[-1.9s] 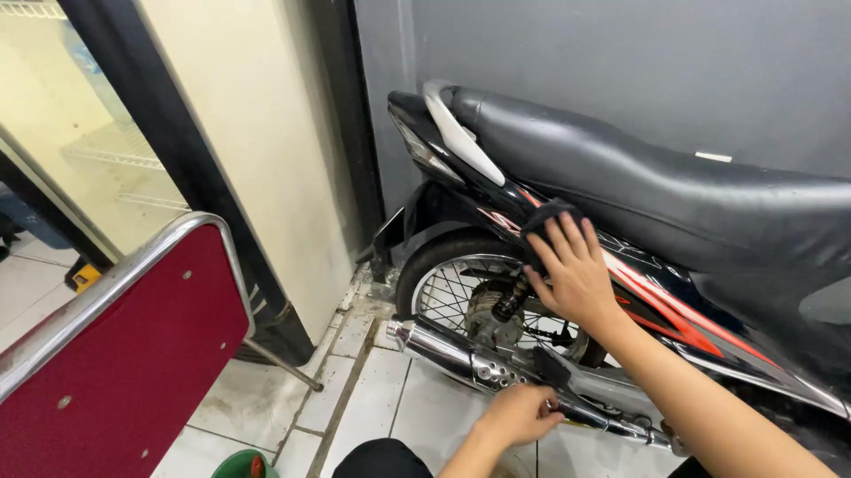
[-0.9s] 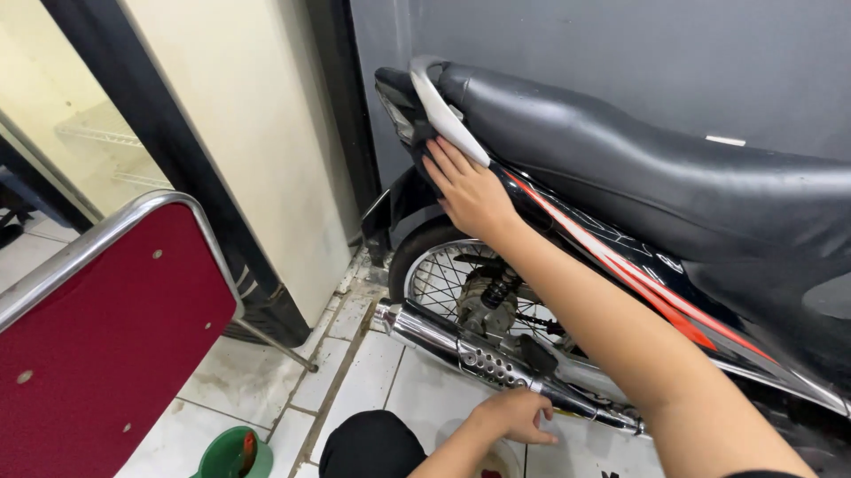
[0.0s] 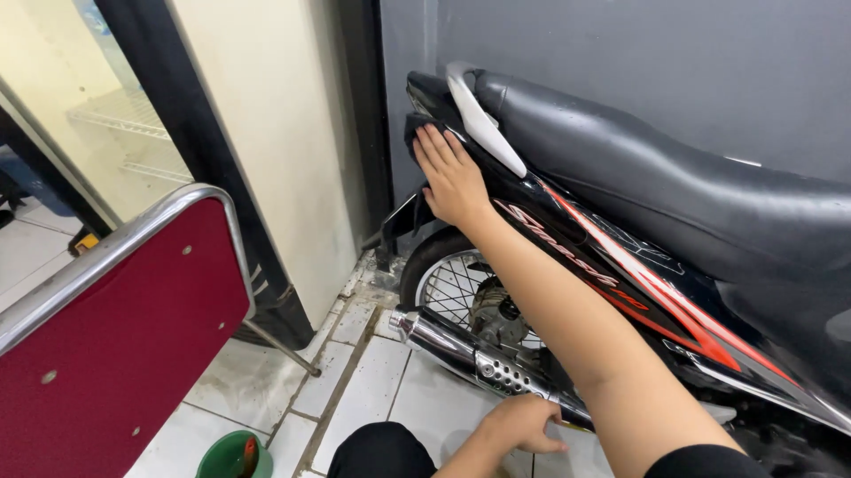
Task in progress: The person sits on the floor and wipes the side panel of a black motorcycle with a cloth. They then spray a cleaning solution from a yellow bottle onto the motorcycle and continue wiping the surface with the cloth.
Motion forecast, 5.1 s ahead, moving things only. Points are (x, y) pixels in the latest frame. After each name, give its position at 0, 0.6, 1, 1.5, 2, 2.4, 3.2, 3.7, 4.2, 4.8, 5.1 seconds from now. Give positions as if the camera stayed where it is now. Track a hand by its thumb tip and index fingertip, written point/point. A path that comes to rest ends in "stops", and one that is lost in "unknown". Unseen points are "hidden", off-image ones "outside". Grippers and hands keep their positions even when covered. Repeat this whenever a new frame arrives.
black cloth: (418, 130) (547, 205) (520, 185) (502, 170) (599, 237) (539, 196) (666, 287) (467, 179) (617, 283) (587, 278) (516, 198)
left hand: (564, 449)/(558, 422) (571, 459)/(563, 429) (575, 458)/(567, 429) (569, 460)/(562, 437) (574, 463)/(562, 432) (564, 463)/(553, 440) (580, 467)/(568, 439) (560, 457)/(544, 438) (555, 455)/(541, 436) outside outside/(534, 472)
right hand: (424, 190)/(415, 141) (534, 258)/(537, 214) (508, 249)/(511, 192) (465, 217)/(485, 169) (567, 293)/(583, 247) (528, 259)/(528, 204) (637, 343)/(654, 298) (463, 228)/(460, 186) (597, 339)/(599, 292) (573, 319)/(574, 286) (496, 255)/(500, 210)

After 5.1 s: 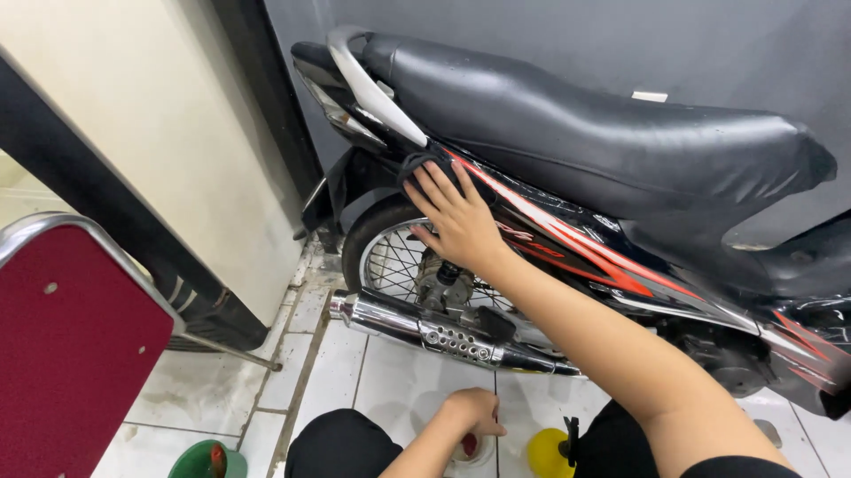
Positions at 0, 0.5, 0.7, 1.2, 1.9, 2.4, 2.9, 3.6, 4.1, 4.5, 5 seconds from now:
black cloth: (420, 169) (653, 289) (658, 289) (488, 191) (653, 263) (531, 228) (452, 167) (659, 297) (638, 308) (605, 296) (514, 220)
right hand: (411, 230)/(407, 184) (635, 330)/(631, 299) (637, 333)/(638, 301) (464, 250)/(464, 201) (623, 311)/(635, 275) (513, 284)/(515, 241) (448, 236)/(442, 183) (639, 346)/(641, 308) (637, 353)/(629, 318) (606, 339)/(596, 306) (509, 263)/(509, 213)

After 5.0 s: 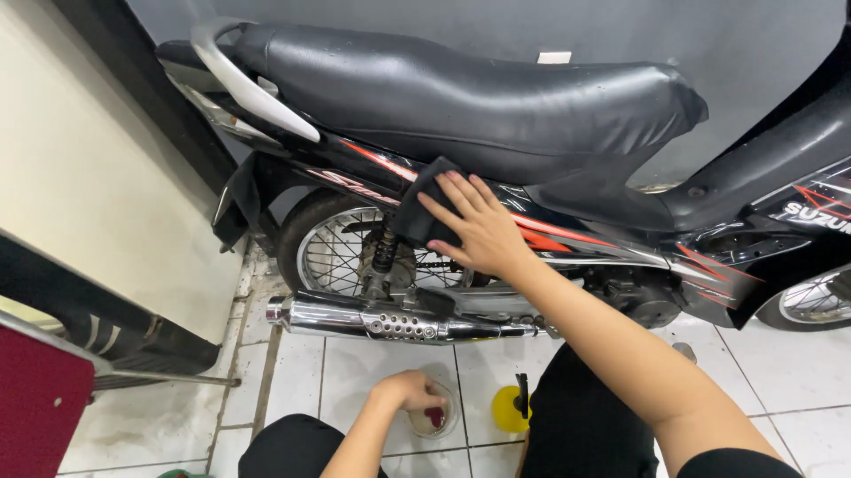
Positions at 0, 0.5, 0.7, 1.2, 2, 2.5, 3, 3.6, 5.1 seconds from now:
black cloth: (425, 202) (607, 235) (544, 208) (478, 190) (320, 139) (497, 191) (395, 169) (445, 182) (390, 168)
left hand: (448, 403)/(435, 400) (455, 402)/(438, 397) (453, 399)/(437, 382) (440, 394)/(421, 386) (444, 388)/(428, 383) (445, 388)/(428, 379) (448, 393)/(428, 387) (445, 401)/(429, 386) (441, 398)/(420, 391)
right hand: (427, 245)/(420, 195) (608, 259)/(599, 246) (549, 239)/(535, 225) (499, 228)/(470, 209) (337, 188)/(303, 151) (510, 230)/(494, 206) (414, 218)/(383, 187) (458, 229)/(437, 199) (411, 219)/(378, 184)

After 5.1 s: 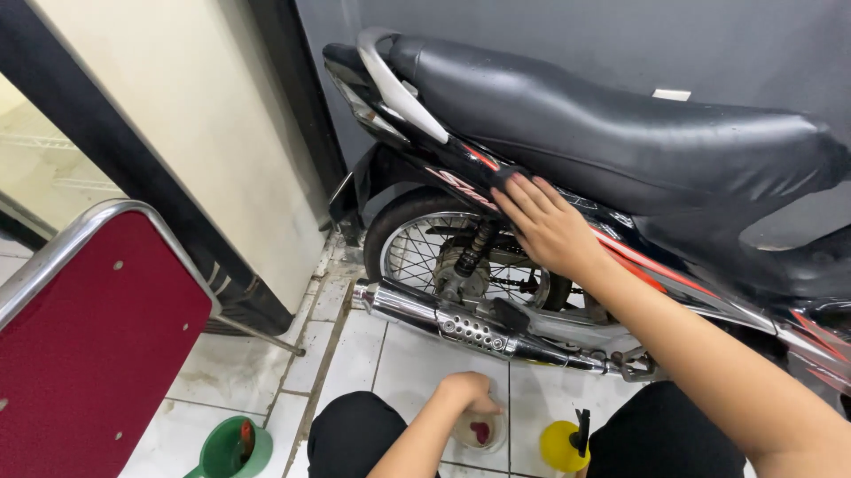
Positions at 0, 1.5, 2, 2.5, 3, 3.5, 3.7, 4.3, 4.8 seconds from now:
black cloth: (508, 179) (418, 137) (583, 219) (582, 206) (391, 120) (549, 193) (622, 234) (433, 148) (514, 173)
left hand: (506, 413)/(482, 402) (504, 407)/(475, 401) (507, 417)/(478, 407) (519, 402)/(486, 397) (505, 404)/(478, 396) (505, 398)/(475, 391) (504, 391)/(481, 378) (494, 389)/(471, 378) (494, 391)/(468, 384)
right hand: (517, 231)/(495, 193) (428, 190)/(410, 146) (569, 263)/(577, 215) (564, 245)/(568, 212) (409, 166)/(384, 130) (563, 239)/(542, 208) (631, 265)/(613, 248) (452, 192)/(428, 165) (532, 219)/(507, 186)

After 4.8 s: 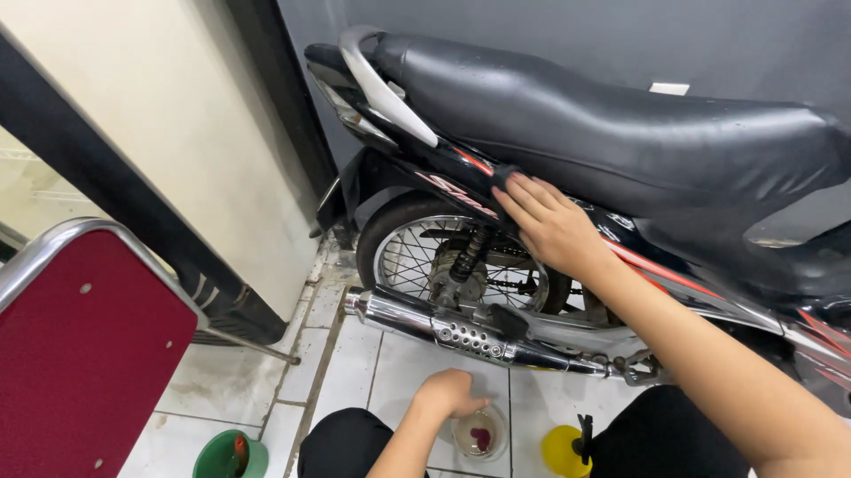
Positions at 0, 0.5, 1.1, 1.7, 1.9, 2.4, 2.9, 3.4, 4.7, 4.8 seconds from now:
black cloth: (505, 178) (631, 247) (706, 277) (534, 202) (457, 157) (567, 217) (591, 236) (551, 327) (515, 477) outside
left hand: (491, 403)/(464, 395) (494, 399)/(472, 382) (496, 403)/(474, 390) (495, 401)/(471, 390) (490, 411)/(465, 394) (490, 409)/(465, 395) (490, 401)/(468, 381) (486, 397)/(469, 377) (495, 411)/(486, 394) (497, 412)/(488, 395)
right hand: (525, 225)/(498, 192) (618, 276)/(621, 249) (683, 303)/(691, 277) (518, 241)/(513, 209) (455, 204)/(444, 164) (567, 253)/(558, 218) (594, 231)/(599, 196) (551, 325)/(555, 288) outside/(518, 463) outside/(522, 472)

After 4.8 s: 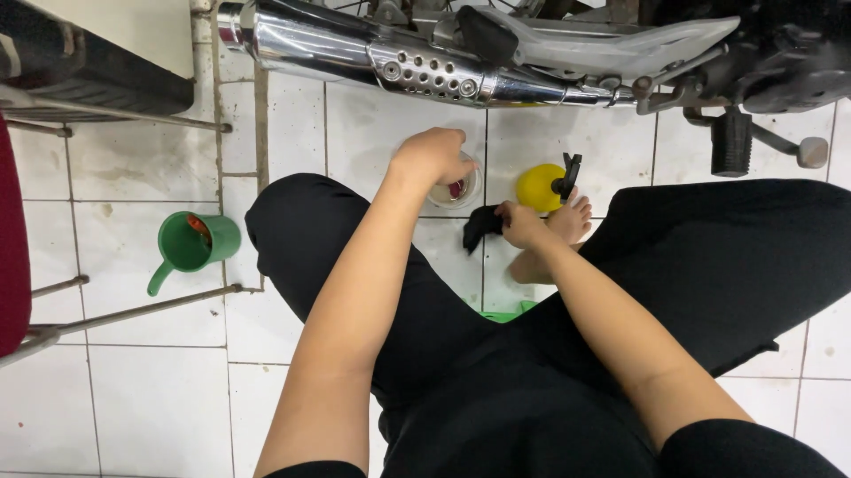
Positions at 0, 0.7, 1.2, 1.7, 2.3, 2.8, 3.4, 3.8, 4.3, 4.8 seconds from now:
yellow spray bottle: (545, 186) (545, 186) (526, 194) (523, 208) (534, 177) (522, 72) outside outside (453, 32) (513, 74)
left hand: (469, 165)/(458, 144) (476, 166)/(462, 146) (475, 162)/(462, 142) (476, 158)/(461, 138) (482, 152)/(461, 130) (465, 159)/(443, 130) (448, 156)/(425, 126) stops
right hand: (505, 226)/(496, 213) (537, 177)/(582, 149) (525, 160)/(553, 131) (525, 148)/(529, 142) (553, 112)/(545, 105) outside outside outside outside outside

